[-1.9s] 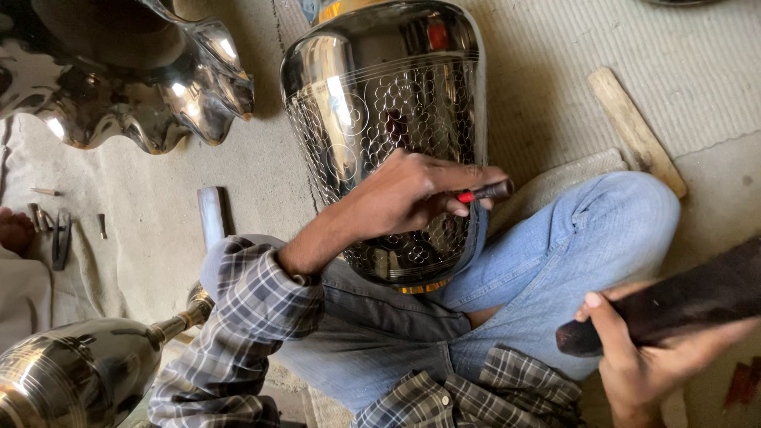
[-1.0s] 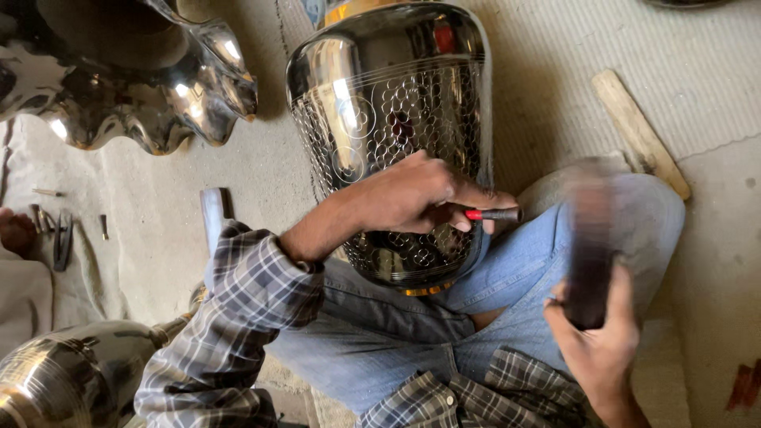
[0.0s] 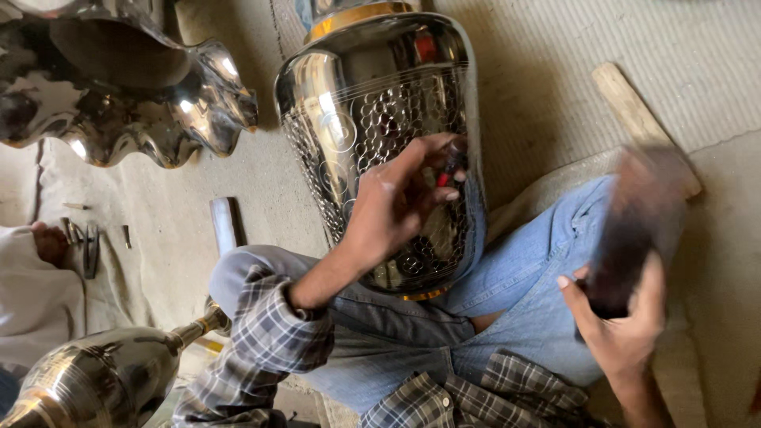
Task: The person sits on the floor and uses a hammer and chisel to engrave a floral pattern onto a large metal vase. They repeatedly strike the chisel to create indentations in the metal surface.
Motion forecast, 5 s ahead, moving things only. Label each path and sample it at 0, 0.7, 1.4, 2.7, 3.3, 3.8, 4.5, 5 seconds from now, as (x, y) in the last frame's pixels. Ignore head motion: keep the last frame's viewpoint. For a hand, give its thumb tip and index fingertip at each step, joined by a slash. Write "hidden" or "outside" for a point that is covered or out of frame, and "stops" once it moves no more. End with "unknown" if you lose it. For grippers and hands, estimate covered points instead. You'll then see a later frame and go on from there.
dark wooden hammer bat: (630, 238) (704, 253) (577, 240) (651, 274) (636, 222) (549, 190) (572, 198) (702, 205)
small chisel with red band: (449, 170) (442, 184) (483, 207) (491, 218) (472, 190) (416, 179) (407, 178) (426, 190)
left hand: (434, 194)/(452, 141) (441, 202)/(441, 159) (461, 212)/(501, 192) (462, 232)/(521, 208) (439, 199)/(478, 171) (429, 191)/(420, 160) (420, 184)/(412, 157) (430, 203)/(423, 174)
right hand: (571, 284)/(633, 255) (618, 263)/(664, 241) (549, 299)/(612, 243) (552, 305)/(609, 268) (573, 280)/(651, 220) (590, 249)/(596, 182) (590, 246)/(649, 194) (615, 267)/(642, 259)

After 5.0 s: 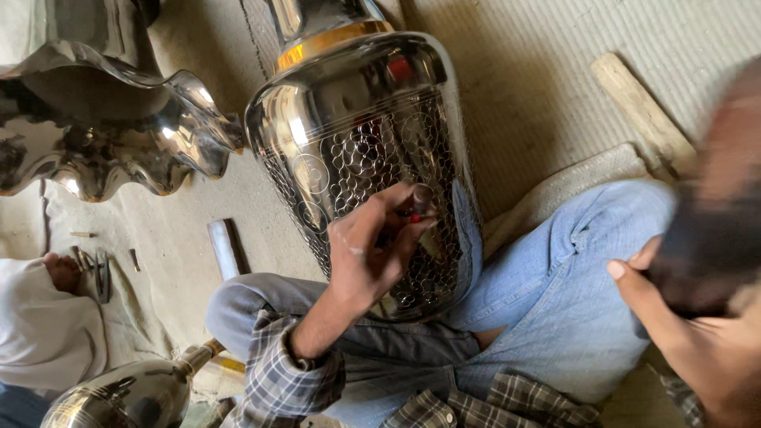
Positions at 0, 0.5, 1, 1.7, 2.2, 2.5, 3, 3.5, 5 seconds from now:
dark wooden hammer bat: (718, 208) (570, 218) (637, 258) (667, 198) (572, 192) (548, 215) (591, 187) (508, 184) (616, 249)
small chisel with red band: (417, 209) (456, 215) (483, 224) (452, 209) (451, 208) (417, 204) (399, 202) (420, 203) (486, 231)
left hand: (423, 222)/(412, 194) (429, 220)/(461, 200) (459, 235)/(504, 210) (424, 222)/(458, 186) (420, 224)/(453, 188) (413, 205)/(427, 185) (412, 207)/(397, 180) (426, 206)/(420, 178) (460, 249)/(509, 223)
right hand: (624, 275)/(653, 266) (583, 277)/(602, 229) (581, 312)/(635, 273) (598, 265)/(645, 209) (582, 264)/(593, 203) (591, 263)/(602, 194) (583, 250)/(639, 194) (590, 243)/(583, 188) (551, 304)/(605, 258)

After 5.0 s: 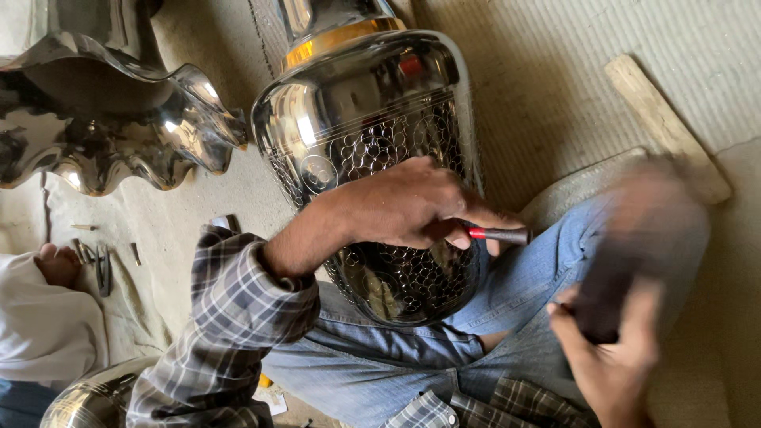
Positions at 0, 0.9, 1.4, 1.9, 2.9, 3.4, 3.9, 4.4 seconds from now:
dark wooden hammer bat: (624, 256) (556, 169) (496, 158) (498, 147) (520, 146) (525, 167) (547, 183) (633, 229)
small chisel with red band: (493, 234) (450, 197) (408, 210) (388, 219) (382, 204) (429, 195) (431, 178) (486, 211)
left hand: (466, 252)/(517, 227) (430, 210)/(455, 167) (411, 219)/(403, 194) (410, 220)/(386, 212) (402, 209)/(380, 191) (430, 198)/(430, 175) (421, 195)/(445, 157) (453, 218)/(499, 194)
right hand: (556, 309)/(614, 264) (588, 238)/(617, 160) (590, 237)/(543, 165) (601, 220)/(560, 172) (598, 205)/(610, 111) (608, 226)/(587, 140) (616, 240)/(604, 168) (580, 285)/(637, 238)

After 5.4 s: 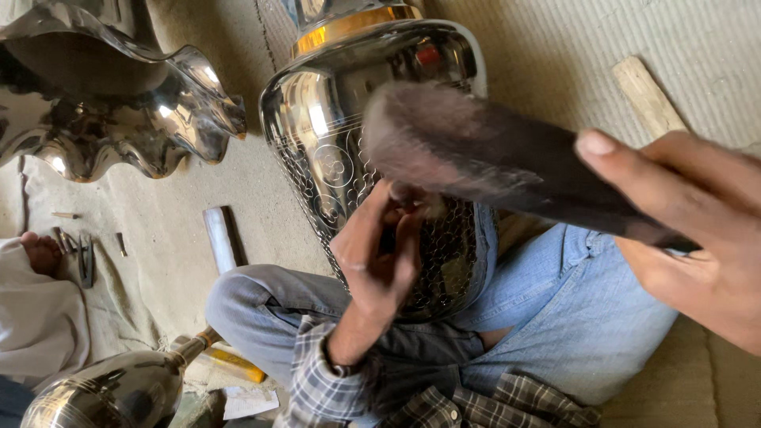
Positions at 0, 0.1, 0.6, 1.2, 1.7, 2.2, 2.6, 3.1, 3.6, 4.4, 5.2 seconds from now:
dark wooden hammer bat: (517, 164) (505, 190) (462, 142) (521, 160) (591, 192) (643, 188) (633, 117) (493, 173) (481, 182) (755, 161) outside
small chisel with red band: (402, 200) (391, 217) (362, 209) (425, 190) (482, 189) (483, 197) (437, 187) (394, 213) (387, 223) (344, 280) (363, 264)
left hand: (406, 208)/(401, 179) (404, 219)/(401, 198) (395, 213)/(351, 197) (428, 187)/(428, 166) (443, 197)/(489, 172) (434, 200)/(490, 180) (420, 202)/(432, 160) (410, 209)/(393, 186) (408, 211)/(382, 197) (362, 290)/(332, 263) (377, 273)/(352, 243)
right hand: (635, 226)/(576, 163) (637, 217)/(554, 170) (591, 177)/(542, 95) (614, 203)/(579, 120) (601, 254)/(637, 180) (598, 263)/(634, 208) (637, 213)/(670, 125) (613, 189)/(535, 132) (621, 177)/(501, 154) (620, 243)/(655, 225) (638, 262)/(663, 267)

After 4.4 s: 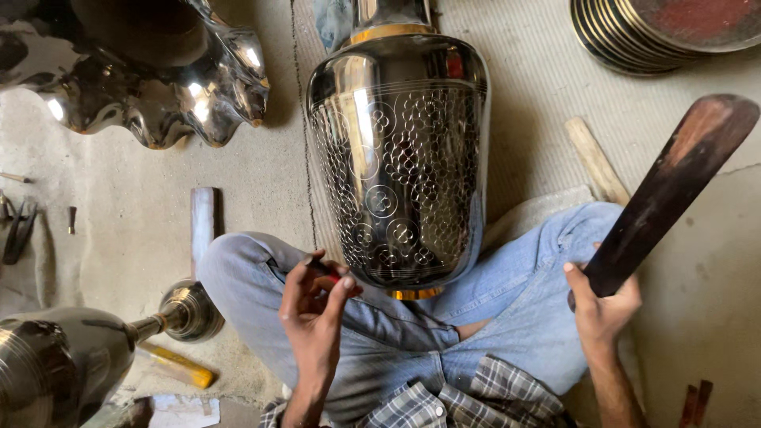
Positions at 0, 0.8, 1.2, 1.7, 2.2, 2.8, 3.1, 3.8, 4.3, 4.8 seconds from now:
dark wooden hammer bat: (660, 200) (694, 232) (597, 254) (597, 273) (613, 249) (632, 194) (565, 181) (528, 89) (479, 141) (681, 116)
small chisel with red band: (329, 270) (350, 256) (364, 197) (456, 146) (479, 173) (477, 177) (473, 168) (414, 161) (401, 181) (448, 159)
left hand: (346, 281)/(320, 252) (363, 266)/(343, 234) (378, 218)/(366, 176) (456, 172)/(472, 115) (446, 177)/(493, 162) (470, 189)/(501, 158) (438, 184)/(475, 154) (420, 177)/(403, 134) (417, 181)/(393, 157) (443, 185)/(450, 132)
right hand: (569, 263)/(594, 250) (583, 280)/(602, 285) (534, 309)/(554, 299) (539, 310)/(562, 294) (562, 280)/(615, 248) (576, 248)/(616, 206) (587, 231)/(620, 167) (585, 176)/(537, 90) (580, 148)/(486, 103) (604, 187)/(626, 165)

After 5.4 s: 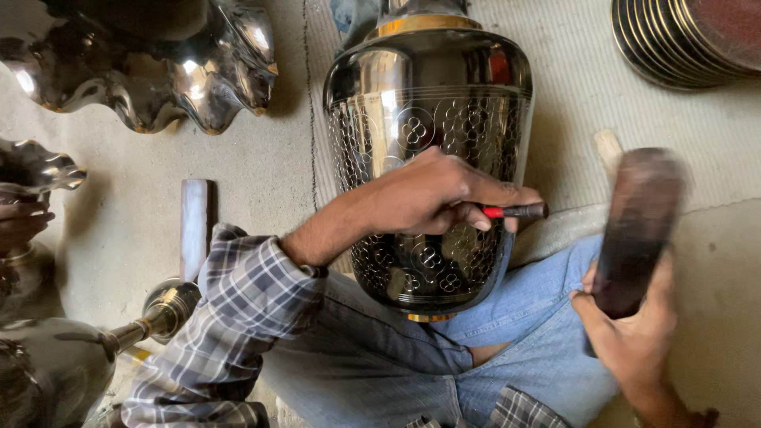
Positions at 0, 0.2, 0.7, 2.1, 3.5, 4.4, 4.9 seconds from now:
dark wooden hammer bat: (633, 241) (647, 253) (563, 188) (674, 88) (507, 174) (690, 114) (567, 214)
small chisel with red band: (511, 212) (508, 220) (475, 192) (439, 187) (418, 210) (435, 202) (488, 215)
left hand: (476, 216)/(539, 196) (455, 219)/(528, 206) (464, 203)/(492, 165) (445, 208)/(438, 166) (425, 218)/(401, 177) (442, 216)/(428, 180) (463, 223)/(497, 197)
right hand: (577, 291)/(633, 240) (577, 288)/(656, 243) (605, 246)/(631, 156) (647, 174)/(657, 86) (623, 194)/(542, 131) (632, 200)/(619, 105) (598, 272)/(641, 192)

